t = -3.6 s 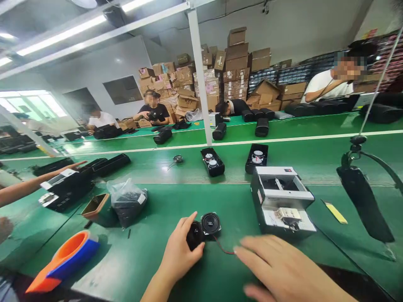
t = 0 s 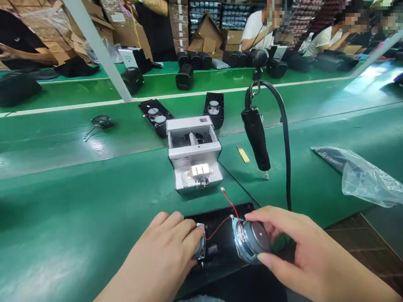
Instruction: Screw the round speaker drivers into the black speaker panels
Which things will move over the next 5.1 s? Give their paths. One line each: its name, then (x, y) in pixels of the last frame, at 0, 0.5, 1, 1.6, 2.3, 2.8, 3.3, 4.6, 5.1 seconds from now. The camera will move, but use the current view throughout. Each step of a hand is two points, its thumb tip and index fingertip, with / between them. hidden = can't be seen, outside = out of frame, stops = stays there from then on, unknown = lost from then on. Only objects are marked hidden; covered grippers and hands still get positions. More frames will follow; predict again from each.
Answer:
round speaker driver: (196, 242) (194, 240) (197, 240) (200, 240) (198, 239) (196, 242) (195, 241) (195, 243) (170, 237)
round speaker driver: (252, 238) (247, 230) (259, 237) (230, 233) (227, 232) (226, 233) (226, 231) (226, 231) (208, 229)
black speaker panel: (219, 243) (219, 243) (219, 243) (219, 243) (219, 243) (219, 243) (219, 243) (208, 246) (189, 244)
left hand: (186, 250)/(203, 238) (189, 250)/(205, 233) (223, 236)/(229, 238) (191, 251)/(205, 243) (198, 234)/(206, 239) (194, 238)/(202, 240) (192, 235)/(205, 237) (180, 247)/(183, 211) (164, 280)/(159, 217)
right hand: (264, 248)/(250, 217) (259, 242)/(247, 217) (272, 247)/(259, 221) (242, 245)/(225, 229) (238, 251)/(221, 226) (234, 252)/(222, 227) (235, 250)/(225, 232) (236, 248)/(226, 231) (256, 217)/(250, 197)

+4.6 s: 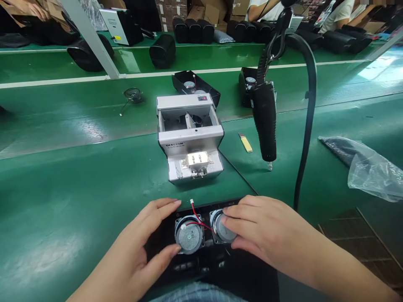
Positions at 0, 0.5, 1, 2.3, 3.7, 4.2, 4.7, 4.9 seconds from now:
round speaker driver: (189, 235) (162, 228) stops
round speaker driver: (223, 226) (204, 224) hidden (197, 222) hidden (200, 222) stops
black speaker panel: (203, 241) (182, 239) hidden (178, 228) hidden (180, 231) (178, 236) (177, 236)
black electric screwdriver: (264, 121) (264, 121) (262, 120) (319, 162) hidden hidden hidden hidden
left hand: (172, 243)/(176, 205) (154, 277)/(147, 212) unknown
right hand: (233, 242)/(224, 227) (257, 212)/(252, 191) (251, 132)/(264, 114) (334, 151)/(297, 132) unknown

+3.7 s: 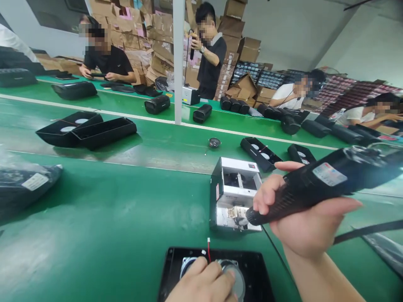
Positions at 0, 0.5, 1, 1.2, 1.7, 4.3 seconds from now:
black electric screwdriver: (305, 188) (325, 199) (343, 245) (352, 265) (331, 253) outside
right hand: (380, 196)/(279, 167) outside/(292, 171) unknown

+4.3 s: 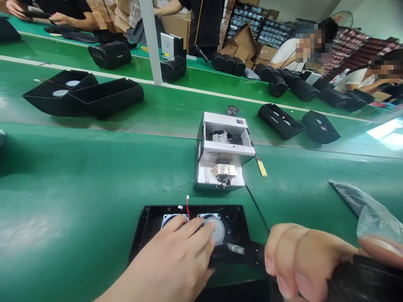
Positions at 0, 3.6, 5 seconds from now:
black electric screwdriver: (334, 277) (239, 194) (308, 118)
left hand: (220, 264)/(216, 240) (211, 253)/(210, 243) (169, 259)/(156, 203)
right hand: (359, 243)/outside (269, 191)/(212, 172) unknown

